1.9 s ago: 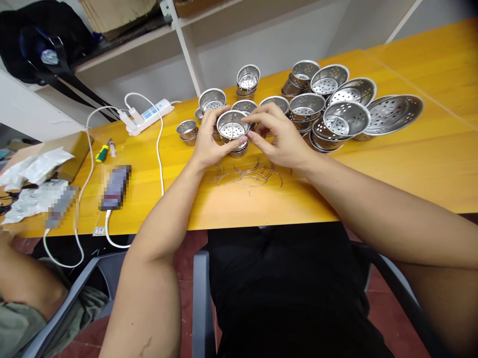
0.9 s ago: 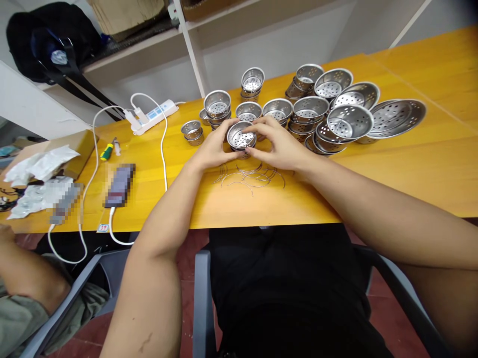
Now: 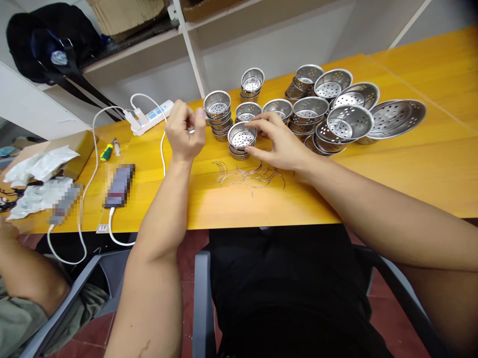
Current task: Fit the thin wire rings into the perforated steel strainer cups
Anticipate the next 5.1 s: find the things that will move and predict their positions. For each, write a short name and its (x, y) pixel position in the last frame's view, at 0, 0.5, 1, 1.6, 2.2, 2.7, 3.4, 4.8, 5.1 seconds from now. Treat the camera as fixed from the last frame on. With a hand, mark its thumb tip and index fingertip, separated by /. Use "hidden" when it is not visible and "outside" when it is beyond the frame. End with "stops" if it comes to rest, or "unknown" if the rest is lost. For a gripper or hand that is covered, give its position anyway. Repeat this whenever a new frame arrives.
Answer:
perforated steel strainer cup: (191, 128) (191, 127) (186, 114) (213, 121) (213, 122) (215, 122) (215, 117) (231, 124) (231, 124)
thin wire ring: hidden hidden hidden hidden hidden (237, 173) (232, 155) (258, 120) (258, 121)
left hand: (198, 114)/(199, 116) (201, 134)/(184, 120) (204, 116)/(177, 102) (230, 129)/(208, 105) (230, 133)/(208, 107) (231, 134)/(210, 109) (228, 136)/(207, 100) (244, 145)/(229, 107) (244, 145)/(229, 107)
right hand: (245, 150)/(240, 127) (245, 149)/(243, 136) (249, 146)/(243, 135) (236, 179)/(223, 183) (237, 178)/(235, 179) (240, 176)/(239, 179) (237, 160)/(231, 161) (257, 124)/(253, 118) (257, 125)/(252, 119)

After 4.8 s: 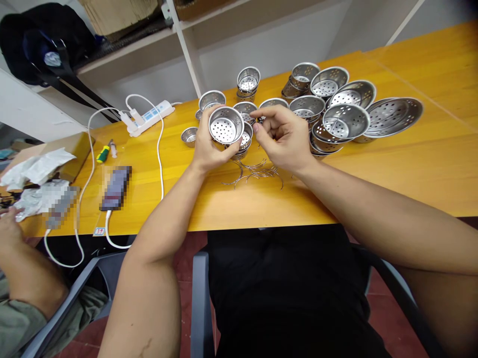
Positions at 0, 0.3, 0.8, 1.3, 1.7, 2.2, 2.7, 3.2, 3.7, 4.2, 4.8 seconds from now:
perforated steel strainer cup: (226, 125) (226, 125) (225, 123) (223, 125) (233, 131) (240, 134) (236, 135) (239, 135) (239, 136) (234, 131) (235, 133)
thin wire ring: (252, 121) (252, 121) (255, 116) (256, 116) (246, 123) (249, 124) (245, 133) (243, 140) (243, 141) (239, 133) (238, 135)
left hand: (239, 145)/(223, 107) (239, 145)/(223, 107) (240, 141)/(217, 101) (239, 144)/(214, 108) (243, 156)/(228, 111) (254, 162)/(239, 114) (246, 162)/(238, 115) (252, 159)/(243, 118) (252, 160)/(243, 118) (244, 150)/(233, 112) (247, 152)/(237, 112)
right hand: (251, 126)/(248, 119) (251, 126)/(247, 120) (253, 123)/(250, 114) (254, 122)/(250, 114) (249, 129)/(245, 129) (250, 127)/(245, 125) (243, 151)/(243, 139) (244, 148)/(252, 138) (242, 151)/(251, 139) (254, 134)/(245, 127) (242, 148)/(234, 140)

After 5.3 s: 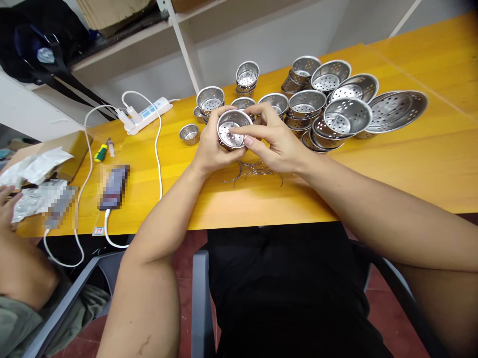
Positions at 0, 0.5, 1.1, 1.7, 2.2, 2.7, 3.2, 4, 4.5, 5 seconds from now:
perforated steel strainer cup: (235, 129) (231, 118) (235, 126) (234, 125) (234, 126) (237, 126) stops
left hand: (243, 153)/(233, 110) (240, 140)/(219, 99) (242, 147)/(229, 105) (245, 148)/(229, 107) (241, 148)/(223, 104) (242, 154)/(229, 108) (242, 154)/(233, 116) (242, 158)/(234, 120) (242, 152)/(237, 126) (244, 151)/(238, 124)
right hand: (242, 147)/(228, 137) (243, 139)/(239, 112) (242, 143)/(234, 124) (242, 144)/(233, 124) (237, 147)/(232, 119) stops

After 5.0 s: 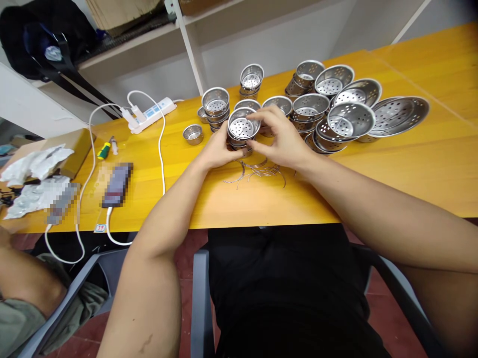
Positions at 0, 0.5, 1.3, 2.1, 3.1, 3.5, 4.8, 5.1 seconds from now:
perforated steel strainer cup: (193, 134) (193, 134) (193, 134) (193, 133) (223, 118) (192, 105) (204, 114) (213, 114)
thin wire ring: hidden hidden hidden hidden hidden (250, 165) (239, 163) (254, 118)
left hand: (247, 152)/(242, 125) (244, 153)/(239, 118) (249, 152)/(238, 116) (198, 125)/(176, 114) (241, 137)/(216, 100) (205, 117)/(189, 96) (219, 129)/(205, 100) (231, 131)/(205, 97)
right hand: (246, 144)/(239, 119) (244, 142)/(239, 120) (243, 139)/(240, 109) (269, 110)/(269, 86) (253, 171)/(256, 170) (255, 165)/(255, 168) (241, 165)/(237, 169) (254, 121)/(249, 121)

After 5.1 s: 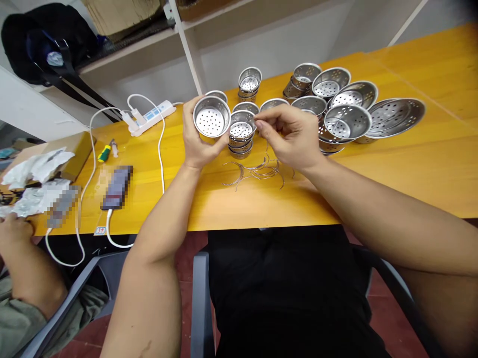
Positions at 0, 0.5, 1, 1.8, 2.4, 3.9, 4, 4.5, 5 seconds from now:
perforated steel strainer cup: (242, 125) (242, 125) (242, 125) (242, 125) (242, 125) (242, 125) (242, 125) (242, 125) (215, 134)
perforated steel strainer cup: (211, 117) (226, 127) (241, 136) (240, 134) (241, 136) (268, 93) (281, 77) (276, 85) (268, 96)
stack of steel strainer cups: (240, 145) (240, 145) (240, 145) (240, 145) (240, 145) (240, 145) (240, 145) (241, 144) (218, 151)
thin wire ring: (252, 121) (262, 117) (252, 126) (248, 137) (245, 148) hidden hidden hidden hidden
left hand: (230, 134)/(204, 100) (239, 149)/(218, 107) (253, 161)/(238, 116) (248, 165)/(237, 114) (256, 160)/(242, 117) (233, 138)/(215, 111) (221, 128)/(213, 127) (244, 161)/(234, 134) (224, 167)/(223, 144)
right hand: (252, 124)/(247, 124) (261, 115)/(257, 116) (255, 122)/(253, 126) (247, 145)/(241, 139) (244, 159)/(254, 145) (256, 131)/(266, 114) (272, 115)/(276, 104) (266, 117)/(271, 106) (257, 123)/(265, 112)

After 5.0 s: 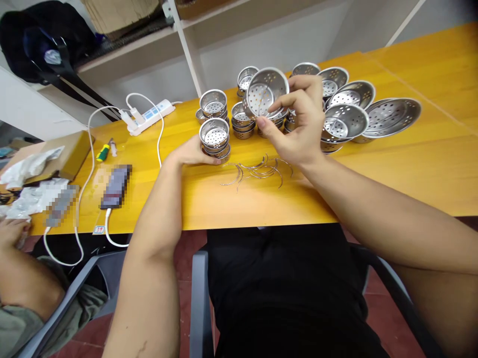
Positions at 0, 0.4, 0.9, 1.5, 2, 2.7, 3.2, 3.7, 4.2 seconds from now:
perforated steel strainer cup: (214, 133) (186, 128) (178, 117) stops
perforated steel strainer cup: (266, 95) (241, 142) (245, 147) stops
perforated steel strainer cup: (213, 102) (213, 102) (213, 102) (215, 105) (216, 105) (226, 123) (225, 125) (222, 121) (224, 127)
stack of steel strainer cups: (217, 150) (192, 142) (184, 132) stops
thin wire ring: hidden hidden hidden hidden hidden hidden (245, 168) (235, 157) (244, 132)
left hand: (223, 166)/(222, 144) (200, 157)/(198, 137) (188, 131)/(159, 108) (223, 125)/(213, 116) (223, 127)/(207, 106) (240, 139)/(223, 104) (240, 141)/(224, 107) (236, 138)/(219, 102) (240, 139)/(222, 109)
right hand: (255, 123)/(264, 111) (238, 153)/(249, 149) (242, 156)/(252, 152) (243, 157)/(249, 149) (247, 158)/(249, 145) (258, 169)/(257, 172) (253, 170)/(254, 171) (241, 156)/(239, 161) (243, 136)/(242, 136)

